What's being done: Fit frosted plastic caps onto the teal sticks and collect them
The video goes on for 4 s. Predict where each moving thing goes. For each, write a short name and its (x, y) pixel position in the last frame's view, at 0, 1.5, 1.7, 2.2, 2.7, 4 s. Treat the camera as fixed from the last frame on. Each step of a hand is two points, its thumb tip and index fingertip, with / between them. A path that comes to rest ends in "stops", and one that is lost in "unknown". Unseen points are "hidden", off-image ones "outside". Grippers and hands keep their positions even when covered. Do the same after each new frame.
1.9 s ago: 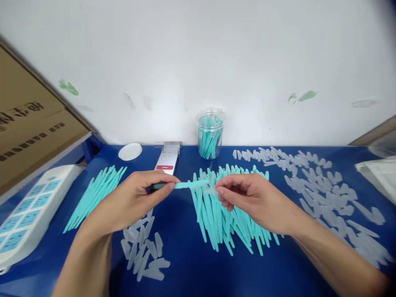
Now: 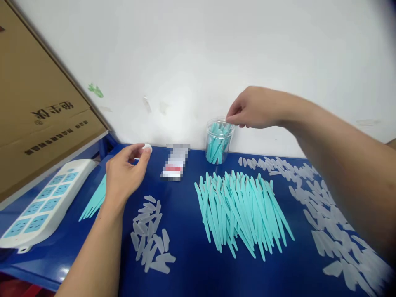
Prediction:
teal plastic stick: hidden (121, 187) (120, 186) (204, 181) (200, 182) (235, 119)
frosted plastic cap: hidden (193, 216) (208, 208) (225, 183) (227, 184) (256, 104)
left hand: (148, 149)/(146, 146) (124, 179)/(118, 176) (121, 175)/(115, 172) (222, 183)/(215, 190) (209, 185)/(212, 180) (167, 152)/(152, 135)
right hand: (230, 115)/(234, 121) (197, 221)/(192, 221) (214, 206)/(211, 207) (220, 183)/(225, 181) (234, 186)/(223, 181) (259, 97)/(255, 106)

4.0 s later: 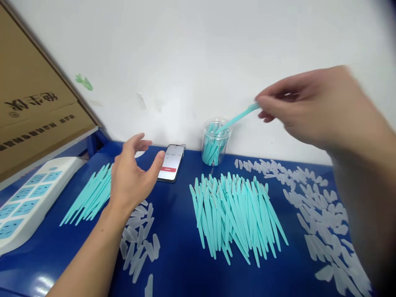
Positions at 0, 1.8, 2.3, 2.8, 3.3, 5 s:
teal plastic stick: hidden (103, 190) (203, 180) (205, 187) (208, 188) (230, 128)
frosted plastic cap: hidden (156, 242) (236, 187) (231, 192) (233, 191) (246, 118)
left hand: (161, 153)/(145, 133) (116, 179)/(113, 184) (207, 182)/(211, 179) (204, 191)/(212, 187) (211, 193)/(220, 188) (153, 143)/(145, 131)
right hand: (259, 99)/(254, 108) (175, 235)/(172, 245) (243, 192)/(235, 191) (240, 194)/(230, 193) (243, 192)/(234, 191) (251, 111)/(250, 116)

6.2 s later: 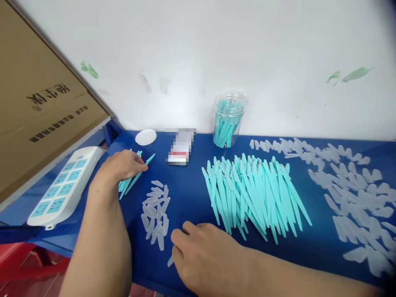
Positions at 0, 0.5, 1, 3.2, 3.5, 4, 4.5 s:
teal plastic stick: (139, 173) (208, 162) (215, 173) hidden hidden hidden hidden
frosted plastic cap: (171, 260) (249, 160) (250, 158) hidden hidden hidden hidden
teal plastic stick: hidden hidden hidden (135, 178) (138, 174) (177, 159) (211, 176)
frosted plastic cap: hidden hidden hidden (164, 221) (165, 220) (196, 194) (243, 180)
left hand: (146, 165)/(141, 163) (213, 165)/(212, 167) (216, 175)/(222, 173) (140, 162)/(136, 157) (144, 167)/(140, 164) (184, 160)/(184, 161) (211, 177)/(220, 178)
right hand: (178, 257)/(182, 261) (247, 161)/(240, 170) (250, 163)/(245, 167) (165, 233)/(171, 227) (161, 228)/(169, 221) (201, 196)/(196, 200) (243, 182)/(235, 180)

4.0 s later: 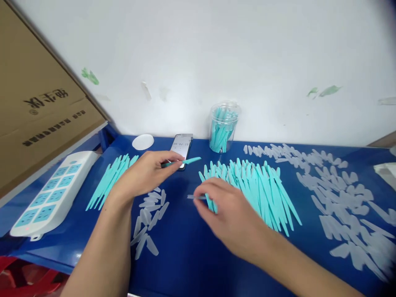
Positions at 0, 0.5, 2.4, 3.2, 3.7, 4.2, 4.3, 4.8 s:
teal plastic stick: (176, 163) (210, 179) (223, 129) hidden hidden hidden hidden hidden
frosted plastic cap: (196, 197) (239, 182) (223, 113) hidden hidden hidden hidden hidden
teal plastic stick: hidden hidden hidden hidden (142, 163) (198, 179) stops
frosted plastic cap: hidden hidden hidden (165, 213) (175, 195) (227, 183) (225, 184) (224, 185)
left hand: (183, 164)/(183, 165) (209, 180)/(217, 181) (141, 140)/(134, 139) unknown
right hand: (200, 199)/(195, 203) (239, 184)/(232, 183) (229, 108)/(228, 113) (182, 218)/(175, 221) (191, 197)/(185, 202) (228, 182)/(225, 191) (228, 185)/(228, 195) (230, 185)/(227, 195)

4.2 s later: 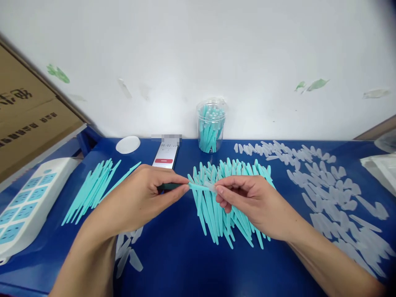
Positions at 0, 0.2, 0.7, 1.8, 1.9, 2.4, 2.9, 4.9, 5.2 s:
teal plastic stick: (183, 186) (185, 186) (183, 188) (211, 126) (213, 122) hidden hidden hidden hidden
frosted plastic cap: (213, 189) (211, 190) (210, 191) (219, 110) (220, 104) hidden hidden hidden hidden
teal plastic stick: (123, 178) (123, 178) (123, 178) (123, 178) (123, 178) (118, 181) (122, 169) (234, 75) (203, 126)
frosted plastic cap: hidden hidden hidden hidden hidden hidden hidden (258, 60) (212, 110)
left hand: (191, 188)/(191, 195) (191, 189)/(193, 194) (188, 190)/(188, 195) (134, 139)/(124, 131) (134, 142)/(128, 139) (124, 176)/(120, 173) (135, 169)/(134, 168) (135, 135)/(132, 133) (124, 142)/(122, 145)

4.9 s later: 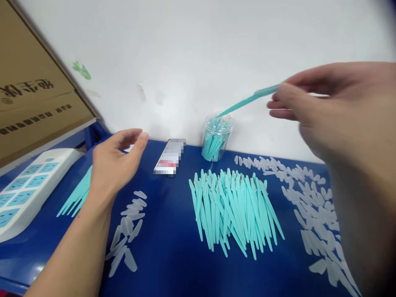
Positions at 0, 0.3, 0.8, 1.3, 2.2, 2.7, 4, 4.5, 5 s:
teal plastic stick: (249, 100) (215, 136) hidden hidden hidden hidden hidden hidden hidden
frosted plastic cap: (269, 90) (221, 122) hidden hidden hidden hidden hidden hidden hidden
teal plastic stick: hidden hidden hidden hidden (113, 96) (158, 137) (227, 159) (222, 131) hidden
frosted plastic cap: (130, 260) (130, 260) (130, 260) (130, 260) (115, 280) (197, 205) (256, 170) (228, 114) hidden
left hand: (150, 136)/(144, 134) (136, 141)/(132, 143) unknown
right hand: (278, 94)/(272, 95) (227, 120)/(226, 123) (163, 220)/(167, 222) (156, 261)/(151, 259) outside (201, 210)/(199, 212) (264, 175)/(263, 168) (224, 104)/(235, 114) (203, 119)/(203, 120)

